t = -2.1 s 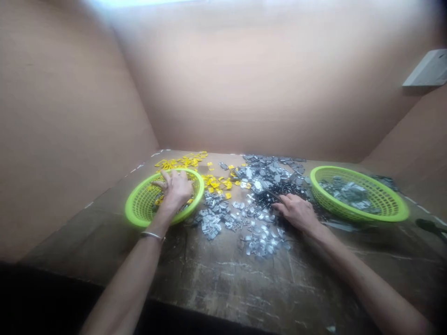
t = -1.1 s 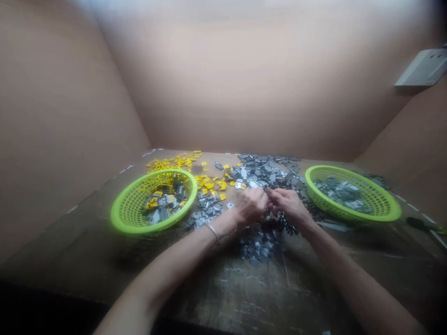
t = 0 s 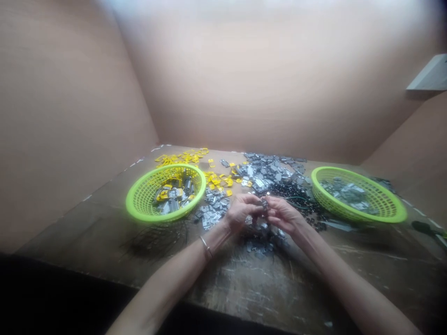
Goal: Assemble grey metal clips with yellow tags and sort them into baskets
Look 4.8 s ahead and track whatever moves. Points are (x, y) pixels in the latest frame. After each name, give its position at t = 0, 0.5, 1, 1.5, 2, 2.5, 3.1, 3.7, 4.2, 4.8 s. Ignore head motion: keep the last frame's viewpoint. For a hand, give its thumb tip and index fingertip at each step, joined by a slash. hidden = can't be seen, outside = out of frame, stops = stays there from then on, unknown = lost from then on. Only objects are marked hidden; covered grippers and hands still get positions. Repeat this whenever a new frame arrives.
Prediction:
grey metal clip: (264, 204) (257, 187) (245, 201) (245, 201) (249, 203) (251, 206) (253, 209) stops
left hand: (264, 208)/(263, 207) (259, 192)/(258, 187) (246, 200)/(242, 198) (250, 204)/(245, 197) (253, 207)/(247, 197) (253, 206)/(252, 200) (259, 211)/(257, 210) (252, 204)/(255, 207) (251, 203)/(254, 204) (256, 212)/(254, 213)
right hand: (263, 202)/(264, 201) (262, 188)/(261, 192) (256, 213)/(257, 216) (262, 207)/(258, 194) (258, 210)/(254, 198) (261, 209)/(259, 209) (260, 210)/(257, 210) (258, 211)/(256, 212) (258, 209)/(256, 208) (262, 212)/(255, 211)

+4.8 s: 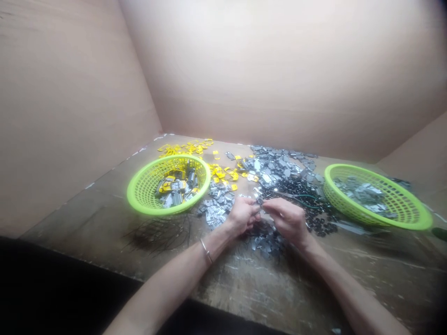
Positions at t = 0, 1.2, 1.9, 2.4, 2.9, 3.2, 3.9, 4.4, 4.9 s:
grey metal clip: (258, 207) (260, 207) (270, 206) (266, 205) (261, 196) (261, 198) (266, 208) (263, 209) (268, 202)
left hand: (264, 210)/(262, 210) (265, 207)/(266, 210) (272, 211)/(272, 210) (270, 210)/(271, 197) (264, 201)/(265, 187) (264, 204)/(264, 192) (270, 209)/(268, 216) (265, 204)/(265, 210) (268, 211)/(269, 197)
right hand: (271, 211)/(263, 209) (274, 198)/(273, 205) (270, 205)/(273, 208) (265, 206)/(269, 209) (284, 218)/(281, 216) (277, 219)/(275, 221) (276, 210)/(267, 196) (270, 212)/(267, 212) (277, 201)/(275, 206)

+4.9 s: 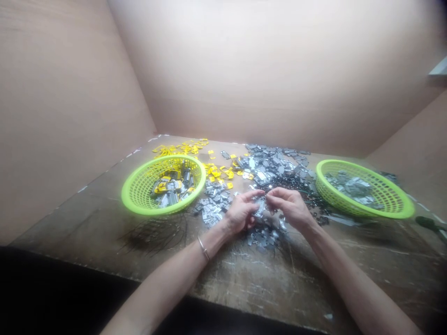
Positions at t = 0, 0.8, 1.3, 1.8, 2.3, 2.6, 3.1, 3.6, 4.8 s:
grey metal clip: (262, 198) (261, 201) (260, 201) (259, 201) (259, 201) (258, 202) (252, 207) stops
left hand: (262, 206)/(263, 193) (263, 210)/(264, 199) (264, 211)/(265, 200) (262, 208)/(263, 198) (261, 206)/(261, 197) (260, 206)/(261, 197) (254, 201)/(255, 202) (251, 200)/(249, 202) unknown
right hand: (270, 197)/(269, 202) (269, 198)/(270, 201) (267, 200)/(267, 204) (265, 201)/(268, 207) (266, 201)/(267, 206) (265, 203)/(264, 206) (260, 206)/(259, 210) (259, 206)/(257, 210) (258, 216)/(247, 213)

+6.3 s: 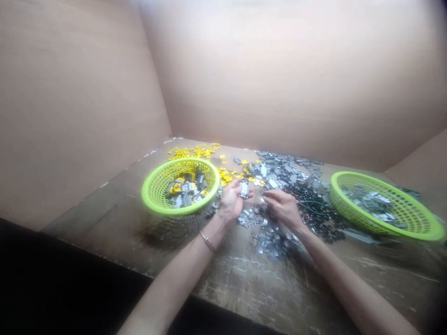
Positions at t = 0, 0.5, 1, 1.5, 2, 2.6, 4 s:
grey metal clip: (244, 189) (265, 200) (265, 202) (265, 202) (262, 202) (262, 206) (262, 206)
left hand: (245, 186)/(243, 179) (264, 200)/(260, 191) (262, 200)/(258, 192) (264, 201)/(259, 193) (265, 203)/(258, 194) (266, 206)/(260, 197) (263, 203)/(259, 196)
right hand: (267, 198)/(263, 195) (275, 202)/(269, 199) (273, 204)/(269, 201) (272, 206)/(266, 202) (270, 208)/(264, 205) stops

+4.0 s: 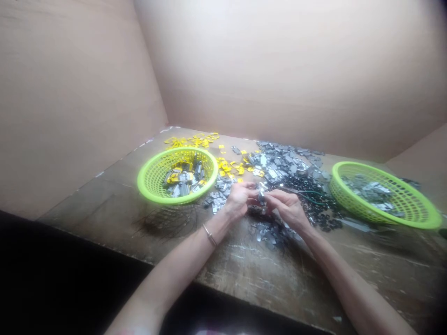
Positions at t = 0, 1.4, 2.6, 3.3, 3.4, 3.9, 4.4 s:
grey metal clip: (261, 195) (257, 198) (251, 194) (254, 197) (254, 197) (256, 195) (260, 197)
left hand: (261, 193)/(258, 186) (262, 195)/(258, 189) (255, 193)/(251, 187) (256, 199)/(257, 192) (256, 199)/(256, 192) (258, 200)/(258, 193) (260, 202)/(264, 198)
right hand: (268, 197)/(260, 197) (264, 202)/(262, 206) (268, 209)/(267, 211) (266, 216)/(262, 215) (265, 215)/(262, 216) (271, 202)/(266, 205) (271, 202)/(264, 201)

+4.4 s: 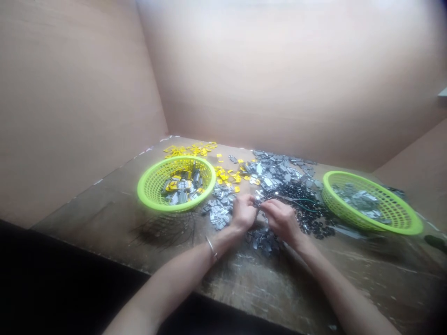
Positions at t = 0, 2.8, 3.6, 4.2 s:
right hand: (266, 209)/(260, 209) (271, 200)/(265, 198) (263, 200)/(258, 198) (260, 206)/(258, 198)

